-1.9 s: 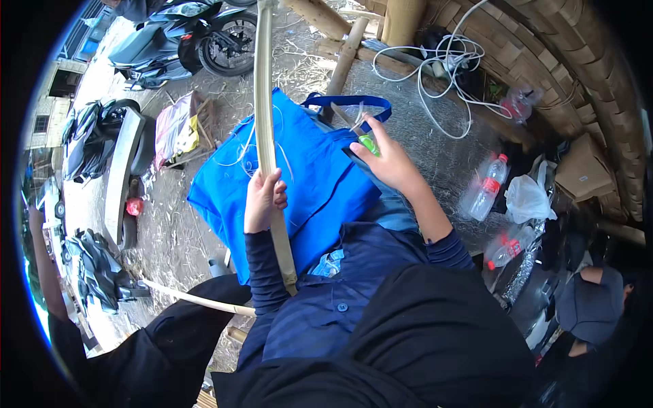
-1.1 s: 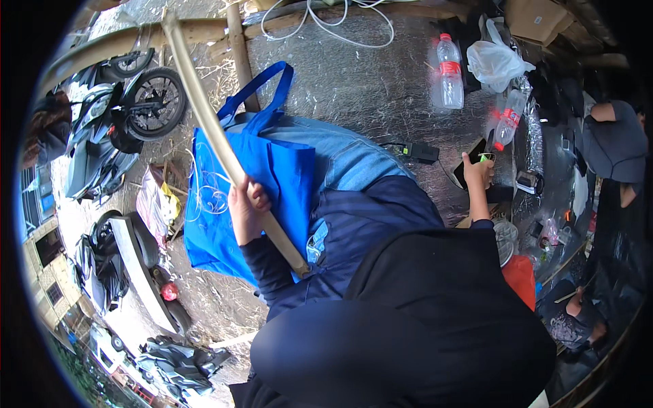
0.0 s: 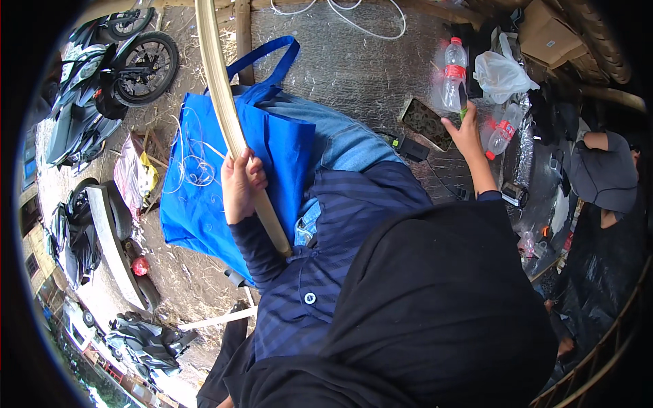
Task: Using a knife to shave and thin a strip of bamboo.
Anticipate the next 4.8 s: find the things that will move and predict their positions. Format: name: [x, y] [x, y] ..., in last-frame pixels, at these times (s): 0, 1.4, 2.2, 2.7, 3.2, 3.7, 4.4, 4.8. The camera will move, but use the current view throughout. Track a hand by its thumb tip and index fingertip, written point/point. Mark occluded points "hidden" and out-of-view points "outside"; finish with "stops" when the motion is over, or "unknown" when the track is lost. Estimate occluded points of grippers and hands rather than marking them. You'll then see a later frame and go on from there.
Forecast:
long pale bamboo strip: [230, 128] [227, 119] [212, 134] [210, 131] [214, 131] [198, 155] [203, 163] [220, 147]
green-handled knife: [463, 105] [471, 131] [421, 55] [430, 101] [390, 83] [410, 64] [349, 69] [310, 76]
black smartphone: [426, 123] [422, 127] [372, 99] [372, 99] [373, 98] [398, 82] [384, 71] [384, 71]
left hand: [245, 148]/[249, 154] [239, 144]/[244, 153] [229, 157]/[237, 162] [226, 156]/[234, 162] [229, 157]/[237, 163] [217, 175]/[220, 178] [226, 184]/[228, 188] [240, 171]/[241, 175]
right hand: [442, 121]/[462, 105] [455, 131]/[453, 132] [409, 54]/[401, 60] [420, 100]/[427, 103] [361, 98]/[393, 93] [389, 82]/[422, 69] [350, 84]/[359, 80] [348, 75]/[352, 64]

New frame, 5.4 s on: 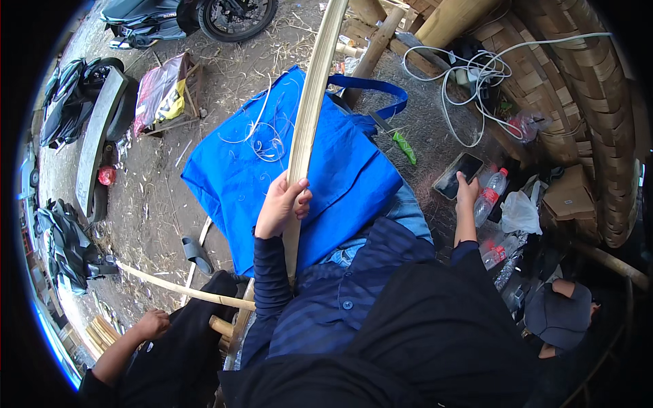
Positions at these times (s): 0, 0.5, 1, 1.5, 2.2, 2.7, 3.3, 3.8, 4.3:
long pale bamboo strip: [299, 143] [295, 146] [275, 148] [221, 153] [224, 152] stops
right hand: [456, 171]/[463, 172] [472, 168]/[459, 161] [474, 172]/[460, 166] [452, 201]/[462, 183] [453, 192]/[459, 181] [452, 190]/[462, 180] [446, 187]/[462, 177] [458, 189]/[463, 180] [463, 185]/[462, 182]

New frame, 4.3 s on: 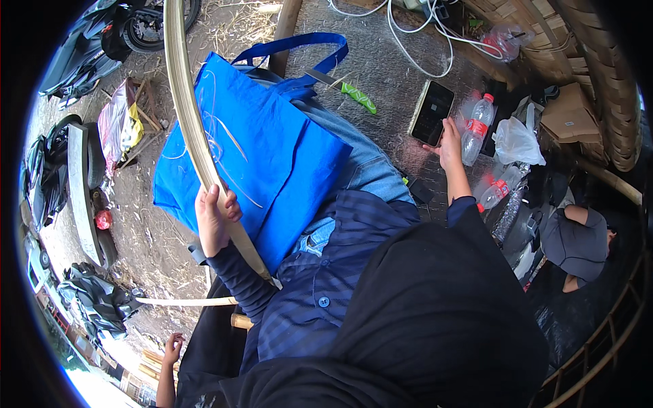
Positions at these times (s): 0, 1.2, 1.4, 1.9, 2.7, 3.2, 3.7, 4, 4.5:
long pale bamboo strip: [198, 151] [310, 82] [318, 138] [308, 140] [308, 140] [303, 126] [308, 115] [279, 111] [305, 127]
green-handled knife: [344, 89] [344, 89] [344, 89] [344, 89] [344, 89] [344, 89] [344, 89] [344, 89] [382, 82]
black smartphone: [432, 113] [430, 114] hidden hidden hidden hidden hidden hidden [442, 101]
left hand: [210, 183]/[223, 183] [247, 178]/[256, 171] [240, 186]/[225, 179] [365, 335]/[373, 347] [230, 321]/[230, 321] [272, 225]/[254, 210] [278, 222]/[265, 217] [259, 229]/[248, 223] [257, 220]/[263, 214]
right hand: [444, 120]/[444, 115] [424, 90]/[449, 75] [339, 40]/[344, 25] [330, 13]/[334, 7] [348, 43]/[352, 16] unknown

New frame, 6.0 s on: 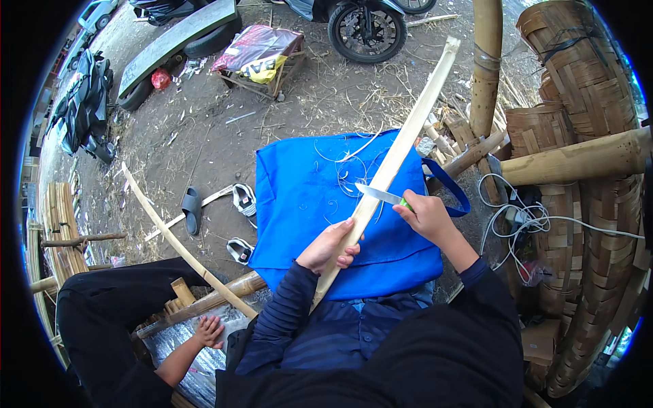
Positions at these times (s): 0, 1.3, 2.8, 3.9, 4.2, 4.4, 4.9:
long pale bamboo strip: [380, 184] [365, 181] [363, 176] [360, 198] [371, 200] [364, 198] [379, 207]
green-handled knife: [393, 199] [392, 182] [407, 124] [378, 176] [396, 164] [369, 218] [437, 127]
left hand: [352, 216]/[361, 237] [348, 228]/[350, 239] [343, 258]/[340, 248] [363, 252]/[353, 234] [366, 256]/[357, 242] [362, 252]/[352, 239] [368, 265]/[356, 250]
right hand: [395, 209]/[410, 207] [392, 190]/[412, 184] [409, 131]/[418, 136] [382, 181]/[400, 181] [396, 176]/[412, 177] [371, 226]/[389, 219] [432, 137]/[445, 144]

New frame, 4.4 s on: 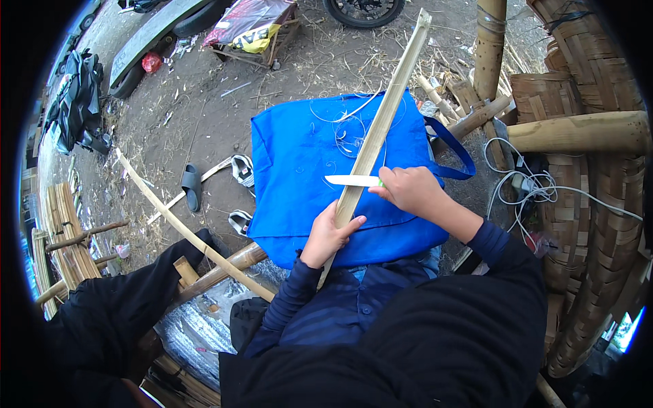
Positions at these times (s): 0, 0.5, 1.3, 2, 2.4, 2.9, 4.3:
long pale bamboo strip: [366, 160] [382, 170] [374, 164] [363, 154] [380, 157] [366, 149] [390, 155]
green-handled knife: [371, 182] [441, 87] [402, 118] [373, 156] [421, 79] [381, 144] [438, 83]
left hand: [365, 217]/[355, 204] [372, 231]/[360, 216] [369, 226]/[358, 215] [364, 219]/[354, 202] [371, 227]/[360, 208] [365, 217]/[355, 196] [374, 233]/[367, 210]
right hand: [374, 190]/[392, 182] [435, 97]/[449, 105] [400, 133]/[418, 134] [376, 163]/[397, 156] [422, 89]/[436, 98] [385, 151]/[405, 140] [444, 81]/[455, 82]

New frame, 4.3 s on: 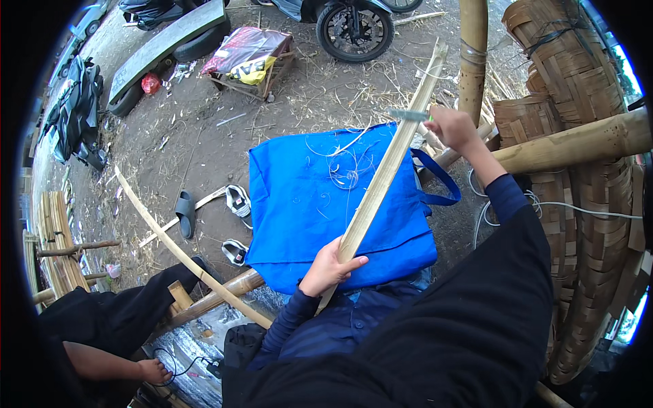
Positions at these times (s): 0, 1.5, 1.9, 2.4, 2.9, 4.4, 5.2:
long pale bamboo strip: [380, 186] [362, 188] [378, 195] [359, 187] [358, 183] [370, 194] [360, 187]
green-handled knife: [422, 117] [372, 205] [445, 114] [377, 195] [377, 178] [439, 121] [379, 165]
left hand: [367, 258]/[359, 238] [361, 244]/[356, 227] [361, 262]/[357, 246] [359, 249]/[352, 232] [360, 245]/[348, 232] [360, 267]/[353, 240] [358, 249]/[348, 227]
right hand: [428, 115]/[438, 115] [369, 212]/[390, 201] [440, 130]/[446, 139] [373, 206]/[393, 199] [380, 179]/[398, 179] [437, 125]/[444, 136] [377, 176]/[394, 178]

